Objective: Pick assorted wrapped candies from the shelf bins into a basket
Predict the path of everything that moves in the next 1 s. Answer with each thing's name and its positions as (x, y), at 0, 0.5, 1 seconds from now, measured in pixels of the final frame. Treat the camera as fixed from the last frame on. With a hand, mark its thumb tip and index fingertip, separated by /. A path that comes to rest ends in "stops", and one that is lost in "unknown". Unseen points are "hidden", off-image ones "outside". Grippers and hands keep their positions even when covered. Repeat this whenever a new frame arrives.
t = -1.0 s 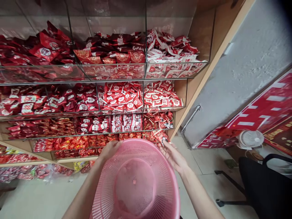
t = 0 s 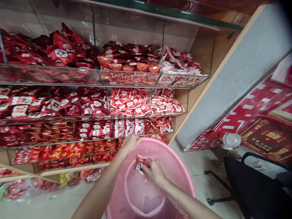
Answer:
pink plastic basket: (148, 181) (155, 169) (158, 167)
small red and white candy packet: (141, 165) (145, 159) (145, 159)
right hand: (143, 164)/(145, 166) (170, 130)/(166, 127) (170, 129)/(165, 125)

